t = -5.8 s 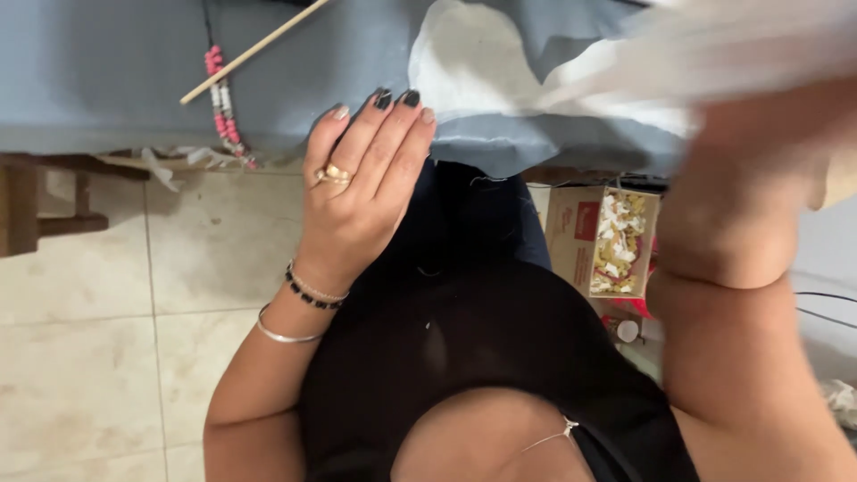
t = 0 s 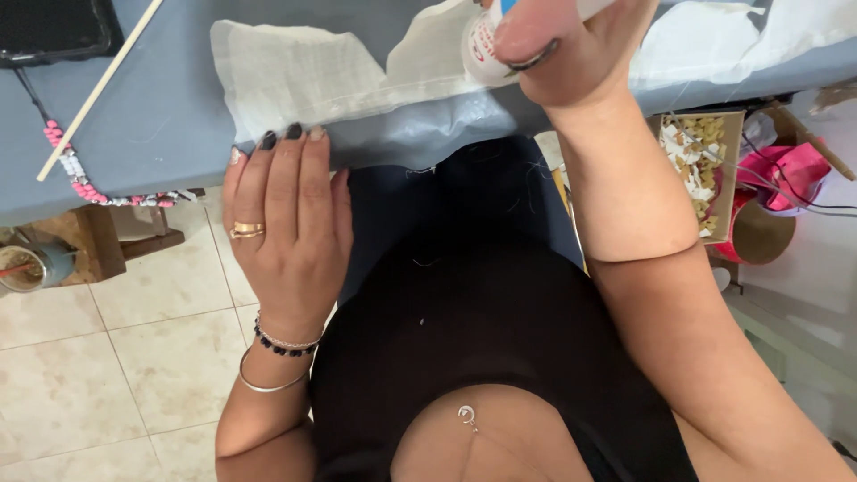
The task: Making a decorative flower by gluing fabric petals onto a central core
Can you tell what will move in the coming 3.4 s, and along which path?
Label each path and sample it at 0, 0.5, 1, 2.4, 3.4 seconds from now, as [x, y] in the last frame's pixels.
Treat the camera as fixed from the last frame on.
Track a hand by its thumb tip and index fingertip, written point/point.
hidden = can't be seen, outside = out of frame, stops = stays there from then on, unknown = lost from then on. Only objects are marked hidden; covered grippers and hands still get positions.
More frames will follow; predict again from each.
clear silicone glue bottle: hidden hidden hidden [718, 7] outside
left hand: [339, 167]/[318, 137] [328, 173]/[302, 144] [486, 149]/[465, 100] [491, 141]/[479, 94] [628, 183]/[638, 123]

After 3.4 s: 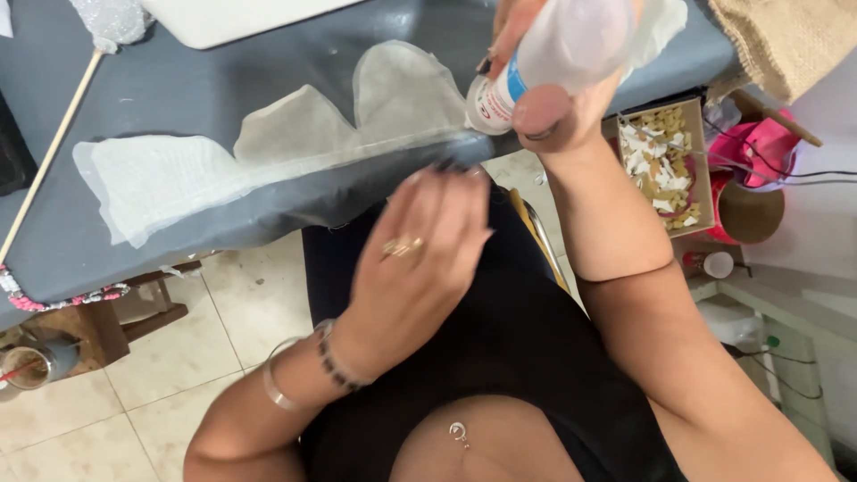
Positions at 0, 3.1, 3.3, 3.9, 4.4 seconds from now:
clear silicone glue bottle: [552, 56] hidden [765, 37] [778, 19] outside
left hand: [483, 228]/[472, 177] [598, 137]/[615, 90] [595, 129]/[610, 88] [596, 133]/[612, 88] [598, 140]/[619, 95]

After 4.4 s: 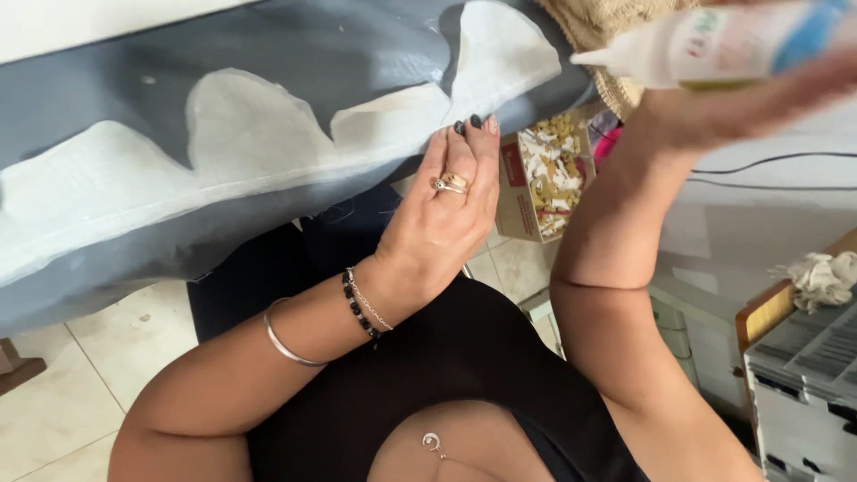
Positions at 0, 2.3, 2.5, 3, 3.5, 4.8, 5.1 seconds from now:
white scalloped fabric petal strip: [261, 145] [261, 145] [261, 145] [261, 145] [241, 139] [229, 183] [242, 174]
left hand: [477, 169]/[494, 121] outside outside outside outside [12, 386]/outside [13, 380]/outside
right hand: [856, 79]/outside [219, 470]/[199, 453] [246, 464]/[227, 447] [213, 456]/[196, 452] outside outside outside

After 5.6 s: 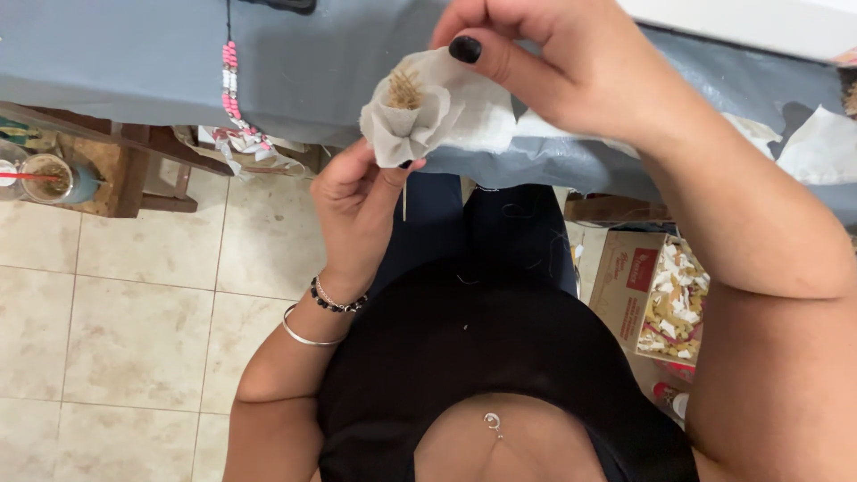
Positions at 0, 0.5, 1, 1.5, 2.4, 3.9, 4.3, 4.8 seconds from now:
fabric flower core on wooden skewer: [404, 115] [400, 115] [430, 119] [432, 120] [434, 85] [430, 106] [426, 122] [432, 131]
left hand: [405, 159]/[402, 137] [410, 156]/[407, 140] [432, 162]/[425, 147] [432, 161]/[430, 148] [427, 148]/[416, 129] [420, 144]/[416, 135] [424, 147]/[413, 141] [434, 148]/[433, 134]
right hand: [468, 42]/[444, 52] [475, 79]/[456, 93] [459, 99]/[482, 116] [474, 113]/[459, 111] [453, 136]/[428, 91] [455, 122]/[482, 111] [457, 120]/[464, 128] [493, 98]/[439, 129]

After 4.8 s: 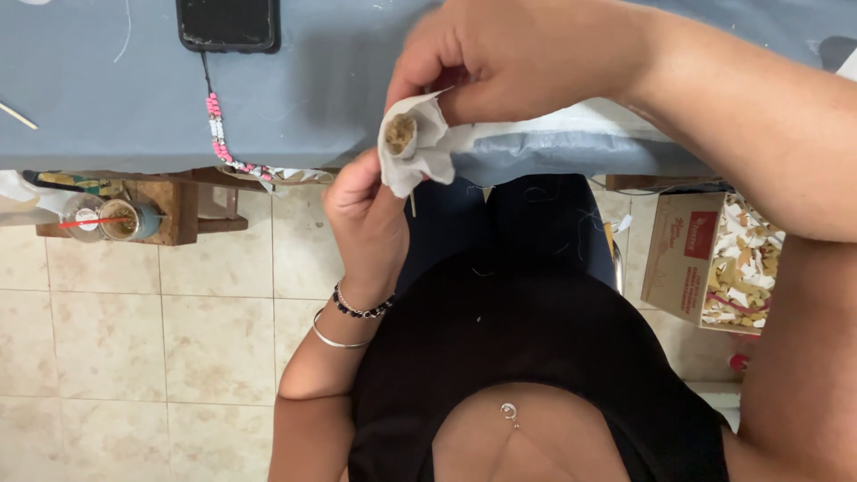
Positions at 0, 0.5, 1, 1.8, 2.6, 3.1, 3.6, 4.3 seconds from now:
white scalloped fabric petal strip: [603, 118] [614, 129] [611, 138] [613, 135] [615, 143] [599, 133] [589, 147] [590, 152]
fabric flower core on wooden skewer: [407, 145] [385, 135] [398, 146] [398, 147] [383, 131] [400, 140] [424, 149] [386, 141]
left hand: [411, 161]/[409, 147] [402, 164]/[396, 149] [411, 167]/[401, 165] [412, 164]/[396, 157] [405, 163]/[406, 161] [417, 172]/[417, 171] [416, 176]/[424, 169] [409, 169]/[410, 170]
right hand: [447, 109]/[399, 150] [451, 140]/[451, 142] [427, 142]/[443, 146] [442, 138]/[432, 157] [452, 143]/[438, 136] [430, 89]/[368, 72] [410, 103]/[392, 120] [456, 135]/[458, 137]

